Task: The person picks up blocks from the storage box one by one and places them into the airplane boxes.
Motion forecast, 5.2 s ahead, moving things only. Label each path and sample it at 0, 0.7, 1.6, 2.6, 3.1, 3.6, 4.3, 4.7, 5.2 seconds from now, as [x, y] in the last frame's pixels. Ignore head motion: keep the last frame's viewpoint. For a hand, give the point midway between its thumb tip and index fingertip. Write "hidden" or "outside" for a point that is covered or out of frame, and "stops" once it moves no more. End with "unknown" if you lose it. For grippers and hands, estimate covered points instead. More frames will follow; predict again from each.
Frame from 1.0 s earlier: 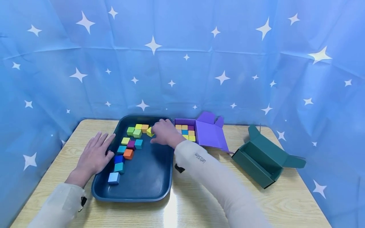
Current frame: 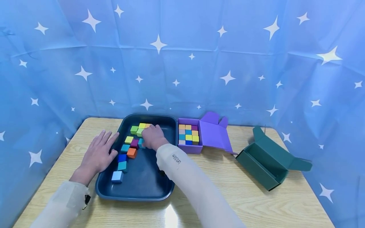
teal wooden block: [141, 143] [143, 140] [195, 134] [196, 141] hidden hidden hidden hidden hidden
right hand: [147, 142] [151, 140] [200, 133] [205, 143] [205, 140] [199, 138] stops

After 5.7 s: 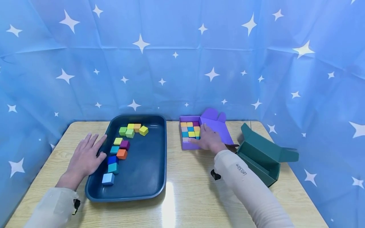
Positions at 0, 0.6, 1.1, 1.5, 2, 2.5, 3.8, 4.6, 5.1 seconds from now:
purple cardboard box: hidden [206, 131] [207, 130] [208, 130] [208, 130] [208, 130] [208, 130] [208, 129] [216, 129]
dark green cardboard box: [262, 155] [262, 155] [262, 155] [262, 155] [272, 169] [272, 172] [267, 185] stops

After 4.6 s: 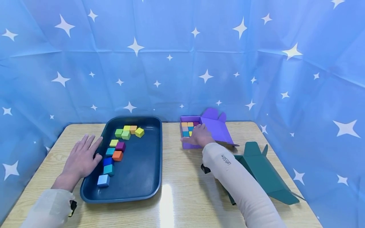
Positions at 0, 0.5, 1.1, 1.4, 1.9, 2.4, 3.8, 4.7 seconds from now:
purple cardboard box: [203, 130] [211, 129] [225, 128] [230, 129] [236, 128] stops
dark green cardboard box: [255, 172] [255, 172] [255, 172] [255, 172] [255, 172] [255, 172] [244, 179] [224, 172]
right hand: [195, 132] [207, 132] [221, 133] [225, 135] [232, 137] [233, 137] [239, 155] [214, 150]

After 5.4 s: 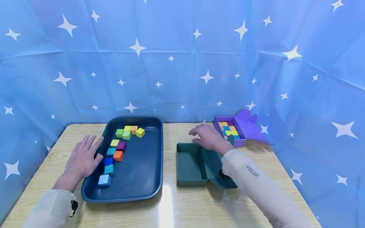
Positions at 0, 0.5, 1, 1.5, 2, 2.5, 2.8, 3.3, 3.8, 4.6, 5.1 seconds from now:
dark green cardboard box: [202, 163] [202, 164] [199, 164] [191, 161] [187, 157] [191, 152] stops
right hand: [196, 139] [207, 157] [198, 165] [189, 162] [186, 158] [193, 153] [191, 152] [189, 151] unknown

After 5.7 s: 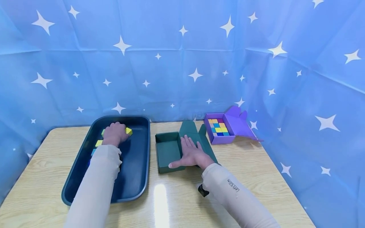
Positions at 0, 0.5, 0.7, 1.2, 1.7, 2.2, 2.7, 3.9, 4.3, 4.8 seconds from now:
yellow wooden block: [128, 132] [131, 134] [131, 136] [132, 134] [153, 135] [161, 137] [163, 139] [162, 144] stops
left hand: [131, 134] [134, 133] [135, 136] [137, 134] [157, 134] [166, 137] [167, 139] [156, 133] [115, 141] [107, 155]

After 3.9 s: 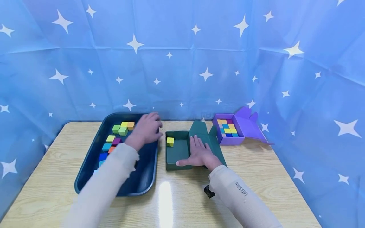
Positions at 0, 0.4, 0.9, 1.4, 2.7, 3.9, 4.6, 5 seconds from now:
red-orange wooden block: [111, 149] [111, 149] [111, 149] [116, 151] [174, 137] [178, 142] stops
left hand: [165, 132] [125, 137] [117, 151] [118, 150] [176, 137] [181, 139] [174, 135] [138, 126]

